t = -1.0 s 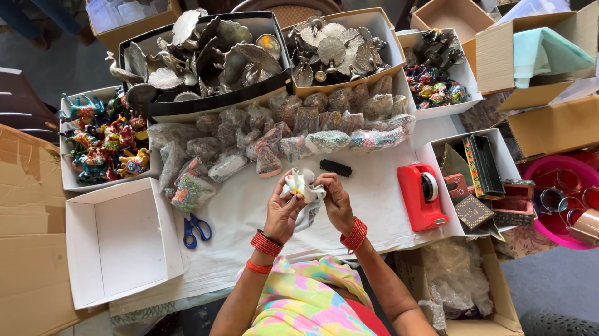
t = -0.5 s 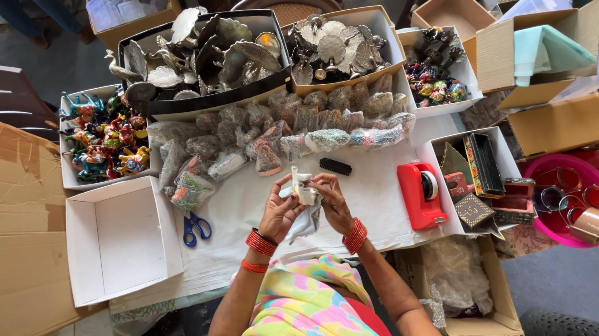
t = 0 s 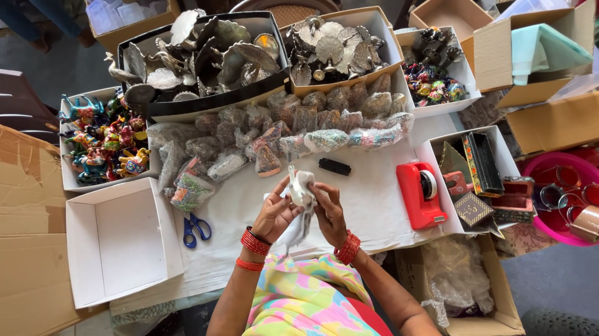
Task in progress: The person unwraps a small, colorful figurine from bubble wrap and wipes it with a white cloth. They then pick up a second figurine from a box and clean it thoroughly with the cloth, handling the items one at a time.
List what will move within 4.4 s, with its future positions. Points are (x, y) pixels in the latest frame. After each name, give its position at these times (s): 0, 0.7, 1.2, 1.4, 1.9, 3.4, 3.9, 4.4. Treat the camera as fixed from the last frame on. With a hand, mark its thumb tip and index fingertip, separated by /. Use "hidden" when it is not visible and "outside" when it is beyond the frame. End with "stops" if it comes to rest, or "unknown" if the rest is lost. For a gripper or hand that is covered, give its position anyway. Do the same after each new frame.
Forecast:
white painted cow figurine: (299, 189) (304, 190) (305, 204) (306, 205) (303, 200) (301, 197) (293, 196) (284, 187)
white wiping cloth: (299, 222) (299, 228) (320, 222) (315, 223) (330, 190) (308, 201) (297, 214) (296, 228)
left hand: (290, 198)/(294, 175) (293, 195)/(303, 181) (291, 203)/(306, 191) (291, 202)/(308, 190) (290, 198)/(305, 190) (283, 197)/(302, 183) (300, 204)/(302, 186) (278, 193)/(281, 172)
right hand: (317, 205)/(309, 189) (319, 204)/(314, 178) (314, 198)/(302, 188) (316, 203)/(305, 188) (339, 180)/(343, 171) (325, 196)/(323, 176) (305, 200)/(310, 175) (315, 215)/(301, 203)

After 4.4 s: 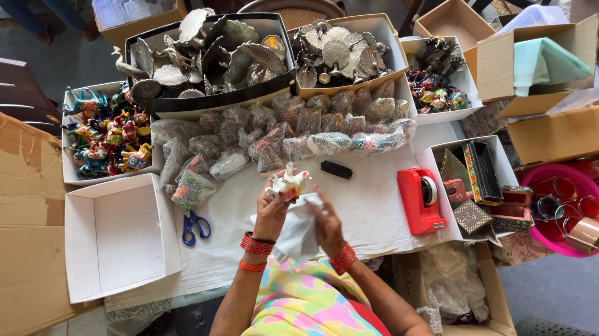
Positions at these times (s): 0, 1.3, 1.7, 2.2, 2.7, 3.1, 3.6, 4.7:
white painted cow figurine: (288, 185) (304, 196) (306, 198) (300, 188) (306, 194) (305, 197) (283, 194) (296, 192)
white wiping cloth: (298, 227) (312, 172) (316, 191) (303, 218) (280, 218) (263, 219) (302, 214) (315, 174)
left hand: (282, 190)/(285, 170) (307, 204)/(307, 182) (306, 209)/(311, 191) (285, 192)/(292, 175) (295, 205)/(300, 181) (297, 212)/(299, 185) (287, 208)/(283, 185) (294, 200)/(294, 180)
right hand: (316, 215)/(304, 201) (320, 197)/(335, 168) (323, 181)/(305, 183) (312, 209)/(306, 200) (331, 200)/(325, 197) (269, 224)/(266, 208) (311, 205)/(301, 196) (313, 186)/(314, 181)

